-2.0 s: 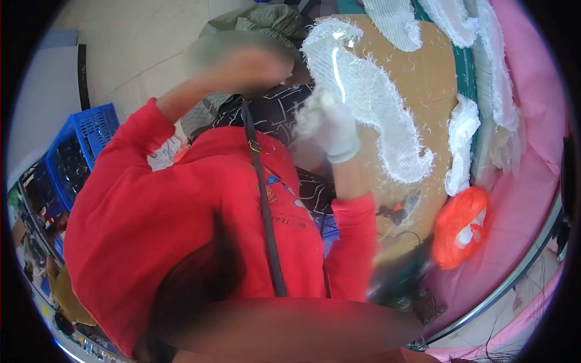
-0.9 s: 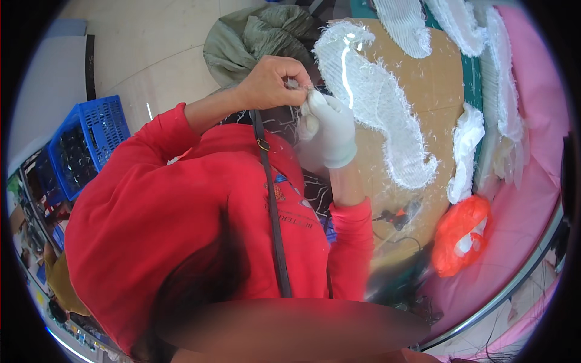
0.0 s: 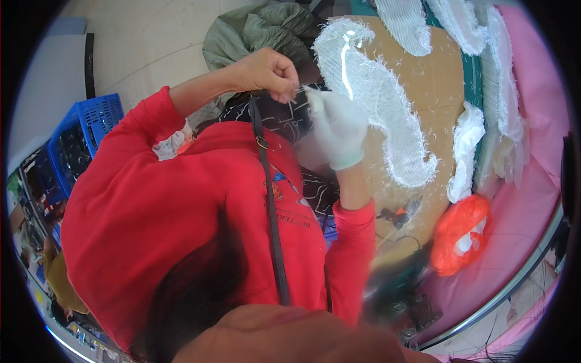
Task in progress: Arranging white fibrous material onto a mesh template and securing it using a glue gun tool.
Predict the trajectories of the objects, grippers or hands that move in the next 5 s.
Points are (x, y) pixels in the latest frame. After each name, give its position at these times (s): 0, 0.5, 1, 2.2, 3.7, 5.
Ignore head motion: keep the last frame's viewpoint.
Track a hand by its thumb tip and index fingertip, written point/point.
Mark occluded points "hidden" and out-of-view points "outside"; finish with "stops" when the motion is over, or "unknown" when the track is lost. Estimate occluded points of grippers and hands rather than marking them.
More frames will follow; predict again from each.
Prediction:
fringed white mustache-shaped piece: (381, 100) (384, 97) (384, 87) (386, 91) (388, 96) (390, 102)
left hand: (294, 88)/(296, 87) (303, 30)/(310, 32) (319, 34)/(331, 38) (351, 39)/(371, 46) (337, 73)/(346, 46) (332, 26)/(333, 35)
right hand: (309, 96)/(312, 104) (340, 67)/(346, 51) (340, 69)/(354, 54) (344, 75)/(356, 56) (325, 77)/(332, 69) (325, 77)/(330, 69)

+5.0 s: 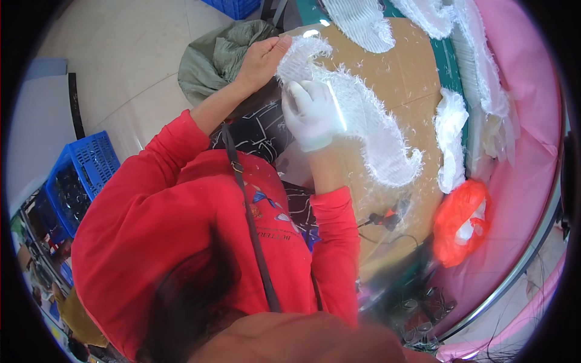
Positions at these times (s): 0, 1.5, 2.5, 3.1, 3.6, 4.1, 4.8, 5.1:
fringed white mustache-shaped piece: (354, 107) (348, 115) (357, 107) (358, 109) (353, 107) (353, 106) (363, 116) (358, 114)
left hand: (287, 40)/(291, 49) (303, 57)/(308, 48) (306, 53)/(304, 47) (302, 48)/(305, 42) (304, 50)/(307, 42) (299, 48)/(304, 41) (288, 43)/(294, 34) (284, 38)/(291, 31)
right hand: (288, 94)/(290, 86) (305, 63)/(308, 50) (311, 58)/(332, 47) (324, 65)/(343, 49) (293, 70)/(324, 51) (291, 75)/(303, 54) (312, 61)/(322, 51) (396, 133)/(412, 128)

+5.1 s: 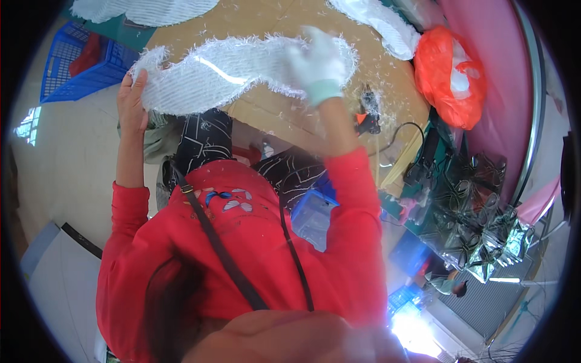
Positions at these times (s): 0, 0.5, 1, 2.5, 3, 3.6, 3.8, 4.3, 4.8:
fringed white mustache-shaped piece: (254, 62) (255, 61) (243, 61) outside outside hidden hidden hidden outside
left hand: (142, 73)/(145, 62) (149, 97)/(141, 80) (143, 92)/(135, 75) unknown
right hand: (293, 47)/(307, 29) (333, 63)/(355, 46) (334, 58)/(331, 44) outside unknown

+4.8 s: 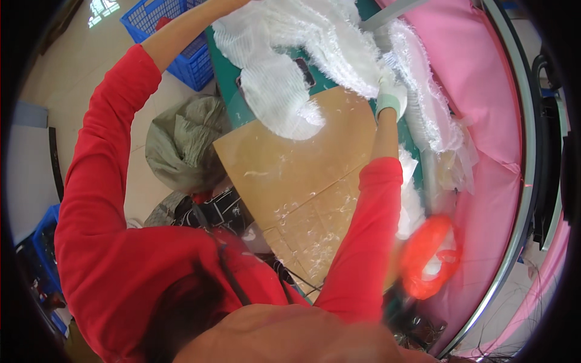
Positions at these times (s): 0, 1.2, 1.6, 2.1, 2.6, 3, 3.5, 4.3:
fringed white mustache-shaped piece: (322, 32) (336, 63) stops
ribbed white mustache-shaped mesh template: (261, 71) (263, 61) (258, 64) (269, 108) (314, 180) (324, 197) stops
hot glue gun with orange trigger: (343, 278) (343, 278) (343, 278) (343, 278) (343, 278) (343, 278) (349, 270) (360, 290)
left hand: outside (271, 127)/(282, 119) (281, 131)/(284, 126) (289, 188)/(294, 185) (322, 258)/(332, 254) (308, 207)/(321, 195) (280, 162)/(298, 144) (282, 166)/(295, 148)
right hand: (382, 76)/(387, 81) (432, 196)/(430, 195) (371, 159)/(386, 147) (320, 152)/(324, 145) (374, 228)/(378, 225) (372, 251)/(380, 245) (348, 263)/(366, 261) (367, 278)/(374, 283)

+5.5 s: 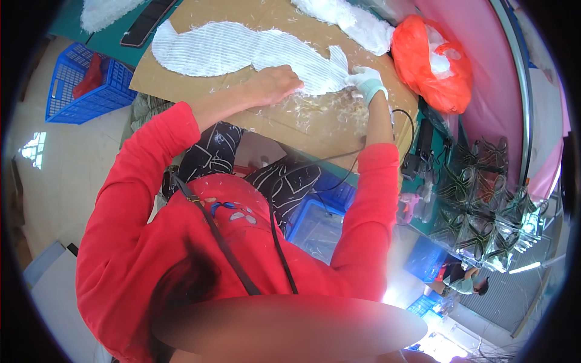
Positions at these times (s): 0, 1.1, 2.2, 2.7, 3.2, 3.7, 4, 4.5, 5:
ribbed white mustache-shaped mesh template: (256, 50) (268, 64) (265, 57) stops
left hand: (292, 91)/(300, 86) (209, 62)/(207, 42) (166, 25)/(165, 10) (186, 30)/(185, 15) (182, 20)/(175, 9) (206, 47)/(194, 18) (240, 69)/(234, 37) (283, 85)/(293, 58) (322, 76)/(335, 65)
right hand: (345, 81)/(351, 69) (357, 72)/(369, 66) (323, 74)/(322, 69) (324, 75)/(323, 71) (326, 74)/(326, 67) (340, 75)/(345, 68) (317, 70)/(325, 61) (325, 71)/(334, 62) (325, 99)/(328, 93)

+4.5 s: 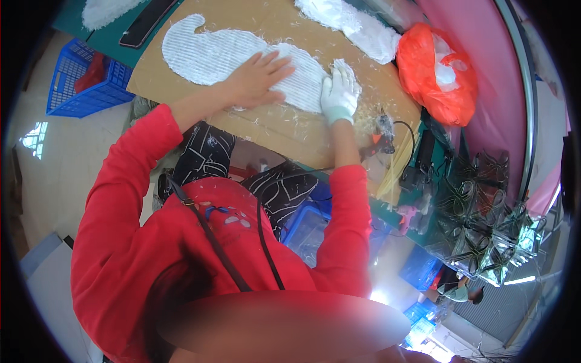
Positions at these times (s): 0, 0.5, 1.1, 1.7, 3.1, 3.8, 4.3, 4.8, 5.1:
left hand: (283, 92)/(293, 64) (323, 84)/(337, 72) (332, 75)/(340, 57) (296, 102)/(314, 82) (284, 81)/(290, 57) (196, 47)/(201, 24) (191, 49)/(191, 27) (194, 42)/(199, 19) outside
right hand: (326, 78)/(337, 68) (325, 107)/(329, 101) (319, 109)/(326, 101) (321, 112)/(328, 103) (310, 87)/(315, 78) (311, 88)/(317, 78) (312, 89)/(318, 79) (314, 91)/(320, 80) (355, 68)/(356, 61)

